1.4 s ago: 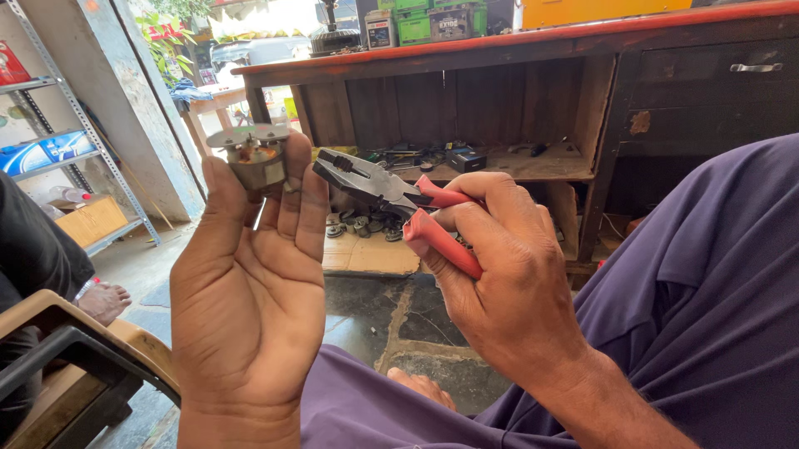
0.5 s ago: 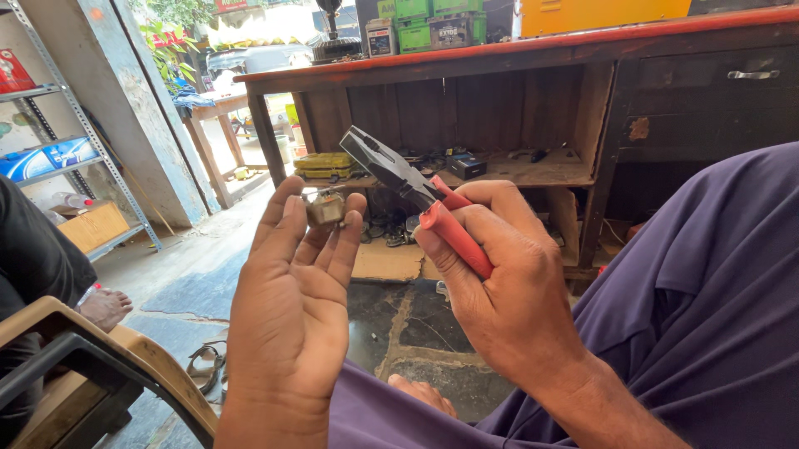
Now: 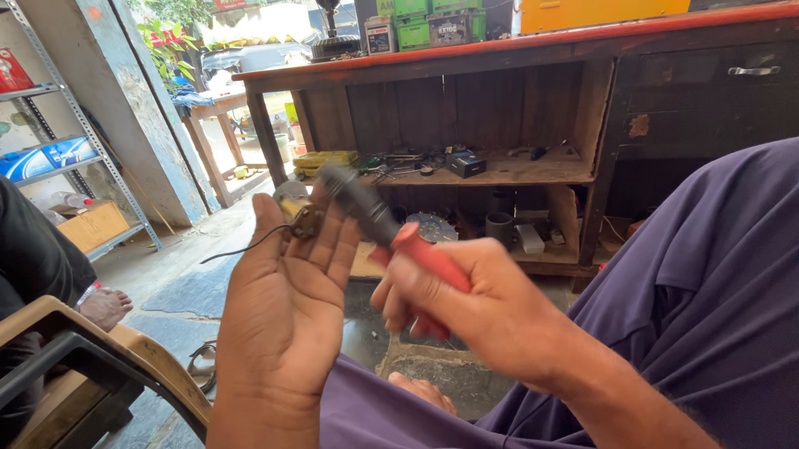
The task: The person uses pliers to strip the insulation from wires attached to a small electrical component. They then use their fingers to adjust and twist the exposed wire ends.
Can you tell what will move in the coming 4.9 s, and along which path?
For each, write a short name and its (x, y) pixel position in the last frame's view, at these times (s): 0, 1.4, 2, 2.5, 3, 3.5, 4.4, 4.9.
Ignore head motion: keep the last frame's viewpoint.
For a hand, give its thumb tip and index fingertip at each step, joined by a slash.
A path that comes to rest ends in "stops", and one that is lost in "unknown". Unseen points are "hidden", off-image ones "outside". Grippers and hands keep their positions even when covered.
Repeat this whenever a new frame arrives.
red-handled pliers: (393, 243) (380, 261) (381, 260) (388, 248) (395, 248) (379, 264) (408, 232) (445, 204)
small metal electrical component with wire: (300, 211) (289, 193) (291, 193) (292, 198) (281, 194) (290, 193) (286, 209) (366, 210)
left hand: (257, 199)/(295, 195) (254, 183)/(283, 168) (255, 185)/(287, 173) (272, 185)/(277, 180) (248, 188)/(271, 175) (256, 181)/(276, 162) (243, 202)/(279, 199) (329, 212)/(372, 190)
right hand: (399, 270)/(390, 314) (388, 287)/(412, 335) (386, 283)/(419, 333) (391, 272)/(413, 279) (393, 272)/(384, 317) (393, 281)/(390, 338) (403, 260)/(415, 259) (434, 248)/(437, 229)

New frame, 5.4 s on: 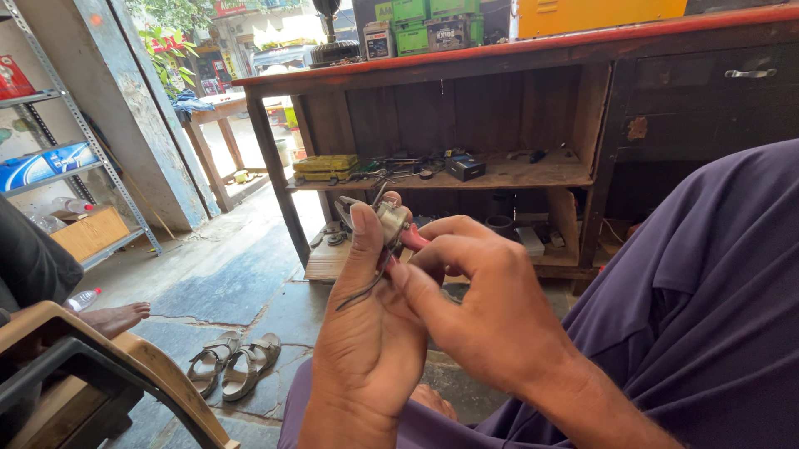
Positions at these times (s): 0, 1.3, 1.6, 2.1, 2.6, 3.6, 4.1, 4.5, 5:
red-handled pliers: (399, 243) (401, 269) stops
small metal electrical component with wire: (390, 222) (405, 212) (402, 209) (404, 208) (407, 214) (405, 213) (407, 210) (403, 211) (401, 207)
left hand: (354, 214)/(392, 213) (375, 211)/(414, 204) (369, 211)/(404, 201) (371, 220)/(408, 213) (371, 216)/(411, 204) (369, 215)/(408, 204) (372, 217)/(412, 203) (366, 216)/(405, 201) (373, 221)/(404, 201)
right hand: (396, 268)/(401, 269) (409, 247)/(414, 196) (438, 230)/(422, 201) (417, 240)/(410, 242) (443, 218)/(418, 230) (436, 223)/(413, 235) (447, 226)/(421, 223) (435, 235)/(425, 222) (437, 219)/(418, 223)

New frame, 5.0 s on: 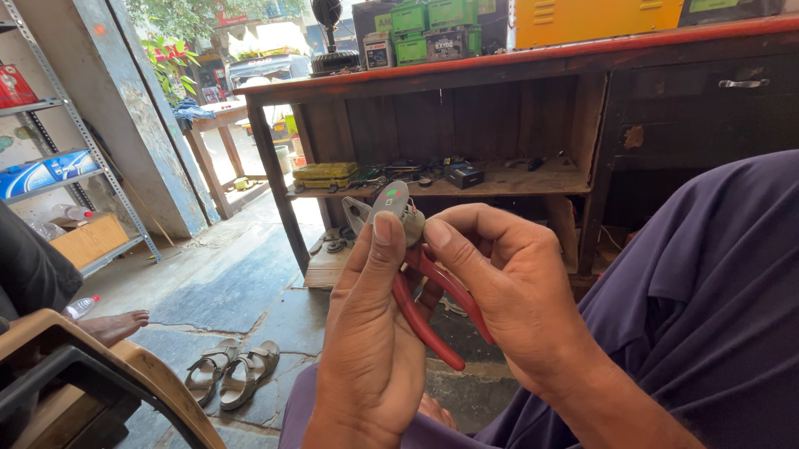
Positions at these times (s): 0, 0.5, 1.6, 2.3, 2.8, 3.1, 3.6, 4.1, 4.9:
red-handled pliers: (406, 272) (408, 273) (391, 309) (389, 303) (396, 306) (394, 306) (398, 308) (392, 304) (390, 305)
small metal electrical component with wire: (402, 216) (415, 207) (404, 211) (407, 218) (420, 223) (417, 226) (427, 228) (418, 224) (412, 224)
left hand: (375, 229)/(405, 210) (386, 222)/(422, 212) (404, 220)/(410, 208) (423, 236)/(406, 210) (438, 243)/(415, 202) (434, 250)/(411, 199) (446, 253)/(421, 199) (438, 245)/(411, 196) (432, 244)/(404, 200)
right hand: (438, 228)/(418, 232) (441, 231)/(429, 228) (428, 235)/(426, 223) (447, 223)/(433, 227) (454, 222)/(442, 246) (453, 221)/(442, 232) (456, 209)/(437, 246) (458, 214)/(435, 233) (452, 219)/(429, 236)

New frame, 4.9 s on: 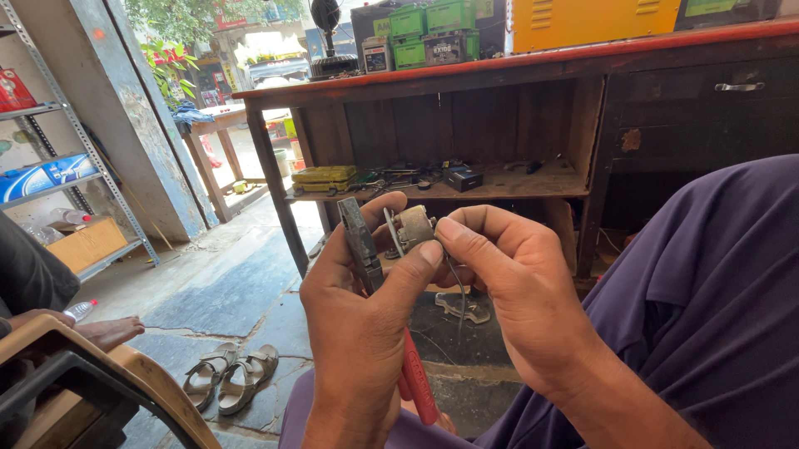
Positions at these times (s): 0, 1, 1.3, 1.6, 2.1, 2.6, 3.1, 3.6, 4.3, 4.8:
red-handled pliers: (388, 308) (375, 302) (375, 302) (378, 307) (382, 308) (382, 307) (393, 308) (386, 306) (364, 301) (367, 300)
small metal electrical component with wire: (409, 227) (393, 221) (394, 222) (395, 223) (402, 223) (403, 223) (420, 228) (402, 221) (373, 221) (380, 220)
left hand: (430, 247)/(402, 203) (411, 242)/(384, 204) (412, 239)/(387, 204) (413, 240)/(394, 211) (418, 239)/(394, 208) (423, 244)/(393, 203) (437, 248)/(408, 199) (420, 239)/(394, 206) (391, 235)/(366, 206) (401, 233)/(371, 202)
right hand: (450, 222)/(427, 239) (440, 229)/(421, 234) (433, 242)/(416, 226) (431, 242)/(417, 228) (444, 223)/(422, 239) (443, 227)/(417, 237) (451, 220)/(421, 238) (446, 222)/(427, 231) (421, 247)/(408, 236) (420, 246)/(405, 245)

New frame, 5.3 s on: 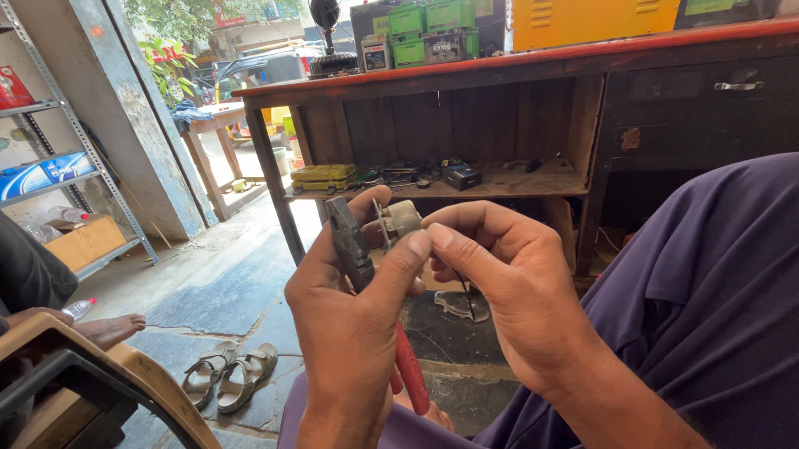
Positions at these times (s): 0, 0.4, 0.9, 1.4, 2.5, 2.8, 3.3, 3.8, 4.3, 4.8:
red-handled pliers: (377, 303) (381, 303) (382, 305) (379, 302) (374, 301) (368, 299) (373, 300) (380, 302) (380, 302) (332, 298)
small metal electrical component with wire: (399, 220) (407, 219) (415, 223) (411, 222) (401, 222) (393, 218) (398, 219) (404, 221) (407, 219) (333, 210)
left hand: (421, 236)/(388, 196) (429, 238)/(387, 189) (437, 244)/(401, 191) (436, 235)/(396, 183) (422, 239)/(382, 190) (413, 231)/(375, 193) (418, 232)/(387, 207) (421, 233)/(399, 211) (422, 235)/(397, 210) (347, 219)/(327, 200)
right hand: (442, 233)/(425, 229) (451, 231)/(432, 229) (454, 231)/(435, 242) (452, 226)/(434, 232) (445, 229)/(421, 234) (447, 233)/(419, 228) (444, 234)/(425, 227) (456, 227)/(436, 226) (451, 229)/(437, 235) (369, 415)/(349, 273)

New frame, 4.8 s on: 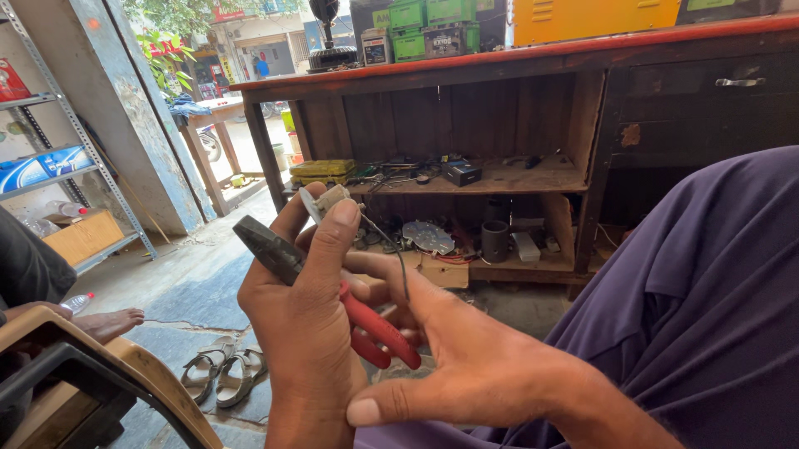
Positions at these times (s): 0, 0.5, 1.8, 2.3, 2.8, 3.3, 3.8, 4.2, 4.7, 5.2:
red-handled pliers: (328, 292) (339, 295) (387, 247) (355, 286) (360, 282) (373, 262) (414, 262) (417, 262) (413, 264) (408, 283)
small metal electrical component with wire: (330, 203) (340, 203) (235, 205) (258, 203) (265, 206) (262, 203) (305, 200) (321, 202) (323, 203) (313, 218)
left hand: (344, 212)/(324, 193) (355, 213)/(337, 194) (205, 211)/(235, 199) (243, 207)/(260, 192) (252, 214)/(264, 195) (249, 211)/(256, 193) (289, 212)/(306, 196) (310, 212)/(315, 185) (313, 212)/(316, 185) (304, 233)/(325, 191)
right hand: (365, 409)/(346, 266) (390, 386)/(357, 263) (395, 285)/(367, 270) (378, 318)/(354, 320) (378, 315)/(363, 289) (375, 308)/(398, 318) (424, 294)/(419, 255) (420, 296)/(420, 264) (418, 296)/(422, 273) (403, 310)/(407, 310)

